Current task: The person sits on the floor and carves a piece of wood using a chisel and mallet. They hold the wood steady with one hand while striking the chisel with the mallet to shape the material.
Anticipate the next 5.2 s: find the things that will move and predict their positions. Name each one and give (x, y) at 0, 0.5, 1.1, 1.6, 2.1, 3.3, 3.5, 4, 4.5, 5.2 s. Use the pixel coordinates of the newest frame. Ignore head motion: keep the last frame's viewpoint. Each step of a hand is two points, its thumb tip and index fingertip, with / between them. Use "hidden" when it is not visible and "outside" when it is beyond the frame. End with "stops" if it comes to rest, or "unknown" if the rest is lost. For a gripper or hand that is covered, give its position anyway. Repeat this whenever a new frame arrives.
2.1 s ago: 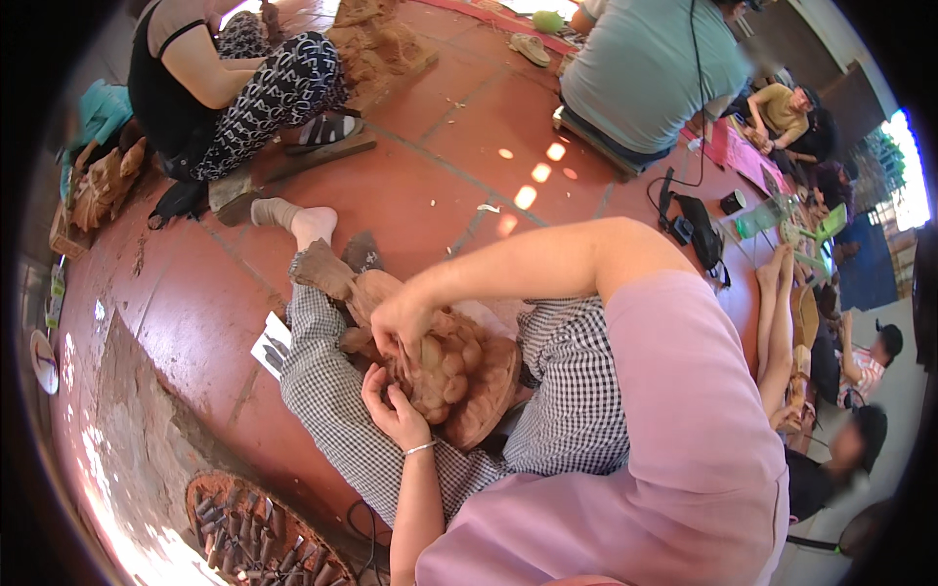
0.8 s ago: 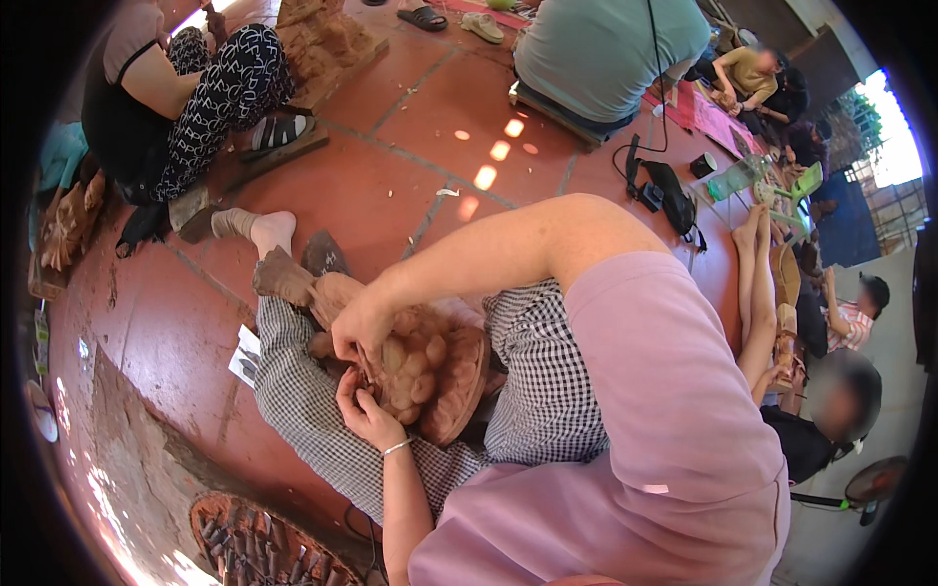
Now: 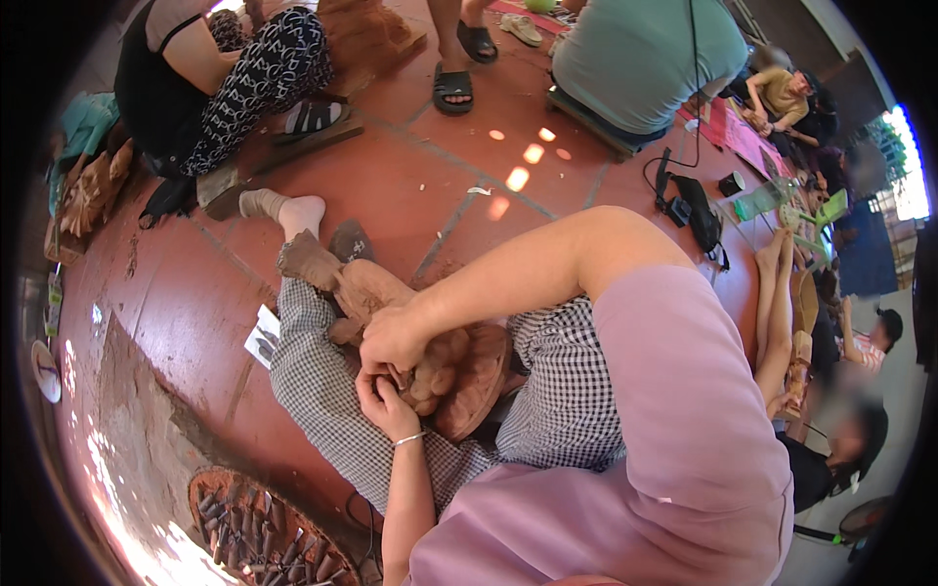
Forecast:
folded piece of brown sandpaper: (393, 374) (397, 363) (372, 328) (403, 356) (387, 354) (378, 340) (378, 337) (380, 339) (387, 339) (390, 349)
left hand: (378, 379)/(375, 365) (382, 374)/(374, 361) (373, 337)/(353, 326) (401, 353)/(391, 345) (392, 349)/(387, 360) (384, 335)/(381, 346) (385, 335)/(383, 347) (386, 339)/(381, 346) (398, 336)/(390, 346) (398, 346)/(389, 361)
right hand: (402, 373)/(392, 364) (410, 358)/(401, 352) (382, 338)/(374, 327) (412, 288)/(408, 279) (388, 314)/(389, 279) (384, 318)/(385, 286) (385, 319)/(386, 287) (385, 319)/(384, 289) (394, 310)/(389, 282) (395, 310)/(392, 282)

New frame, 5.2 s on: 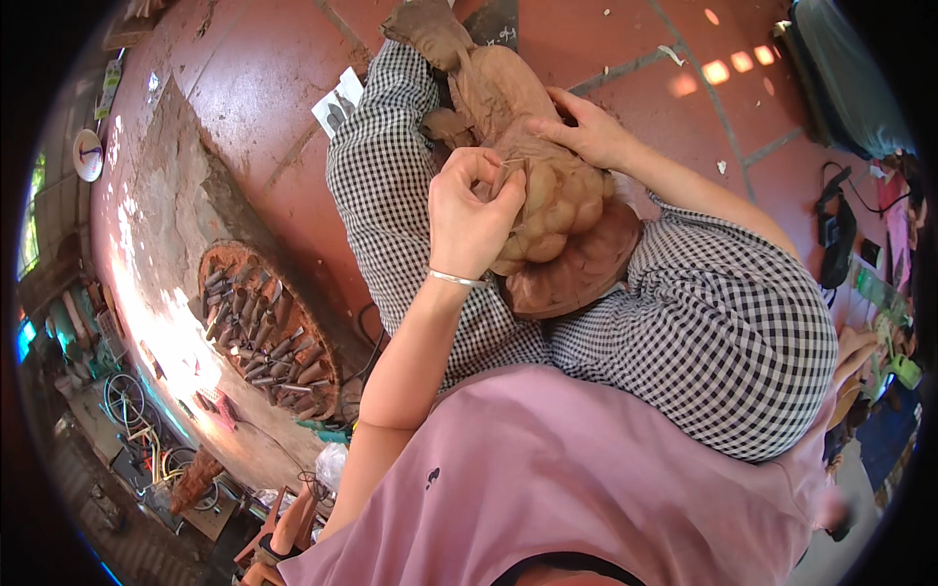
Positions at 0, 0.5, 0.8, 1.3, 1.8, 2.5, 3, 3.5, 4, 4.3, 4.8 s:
folded piece of brown sandpaper: (504, 173) (489, 197) (513, 203) (520, 206) (527, 179) (525, 154) (520, 172) (501, 201) (512, 181) (481, 205) (490, 190)
left hand: (517, 173)/(496, 186) (499, 200)/(475, 207) (521, 197)/(501, 205) (527, 189)/(512, 200) (534, 168)/(520, 178) (539, 153)/(520, 160) (539, 168)/(518, 173) (522, 200)/(502, 198) (523, 171)/(509, 186) (499, 190)/(486, 208) (500, 171)/(490, 190)

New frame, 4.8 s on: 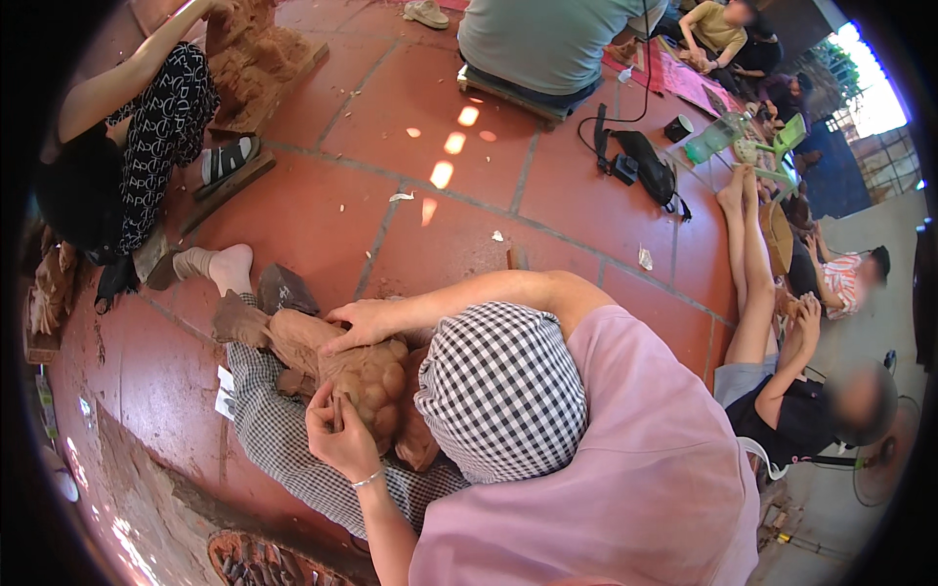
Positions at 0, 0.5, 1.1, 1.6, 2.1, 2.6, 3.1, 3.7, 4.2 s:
folded piece of brown sandpaper: (337, 409) (330, 383) (328, 386) (317, 408) (321, 408) (316, 395) (308, 399) (313, 393) (317, 394)
left hand: (335, 392)/(337, 409) (334, 378)/(331, 383) (329, 382)/(323, 377) (325, 396)/(323, 417) (327, 397)/(325, 412) (322, 386)/(321, 403) (309, 393)/(315, 390) (298, 394)/(299, 382) (300, 396)/(311, 379)

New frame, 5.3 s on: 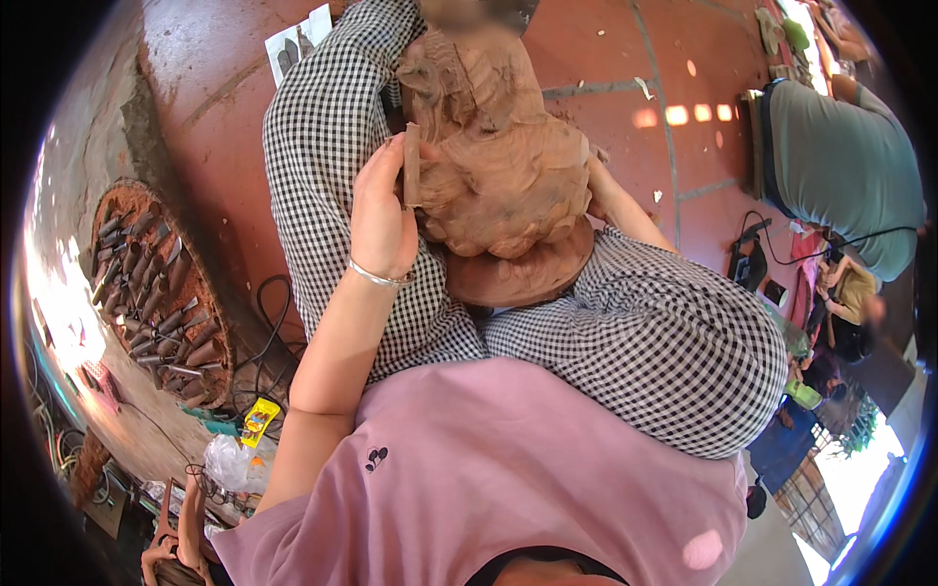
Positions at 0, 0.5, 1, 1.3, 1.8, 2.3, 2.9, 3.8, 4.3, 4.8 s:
carved wooden statue: (498, 154) (500, 156) (472, 160) (466, 157) (457, 154) (458, 153) (454, 151) stops
folded piece of brown sandpaper: (412, 164) (475, 179) (543, 150) (561, 134) (558, 122) (556, 111) (568, 141) (567, 141) (551, 127) (544, 150)
left hand: (394, 138)/(426, 141) (486, 169)/(479, 160) (554, 148)/(534, 138) (567, 136)/(548, 134) (565, 127)/(547, 124) (563, 115)/(550, 114) (566, 152)/(556, 143) (561, 144)/(552, 136) (562, 131)/(541, 129) (558, 138)/(537, 137)
right hand: (566, 134)/(536, 144) (592, 130)/(565, 138) (542, 137)/(520, 136) (537, 140)/(515, 136) (529, 143)/(511, 139) stops

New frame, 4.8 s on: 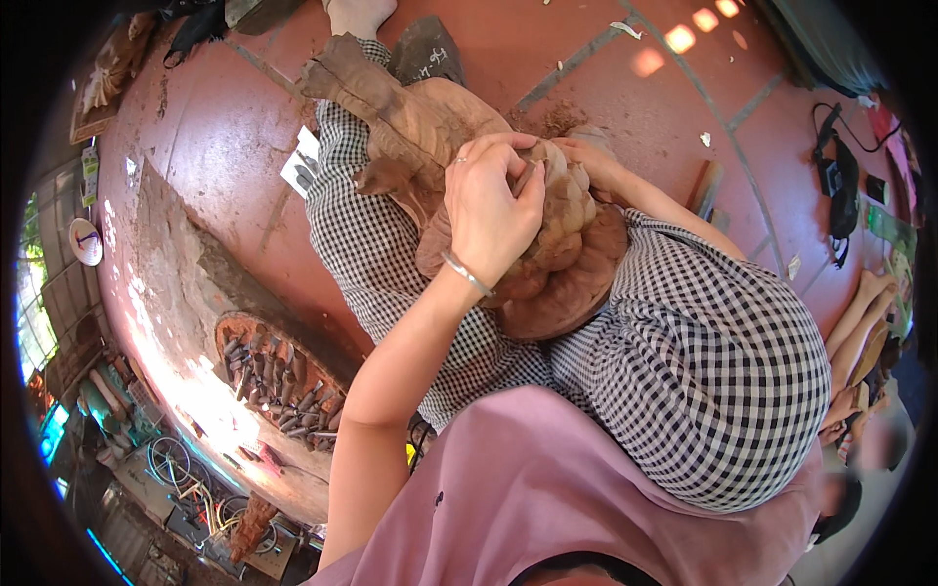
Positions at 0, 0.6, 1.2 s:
carved wooden statue: (476, 185) (496, 190) (516, 188)
folded piece of brown sandpaper: (525, 176) (433, 209) (335, 266)
left hand: (534, 156)/(511, 168) (447, 203)/(437, 199) (322, 264)/(322, 265)
right hand: (545, 146)/(531, 149) (551, 144)/(537, 147) (569, 137)/(552, 136)

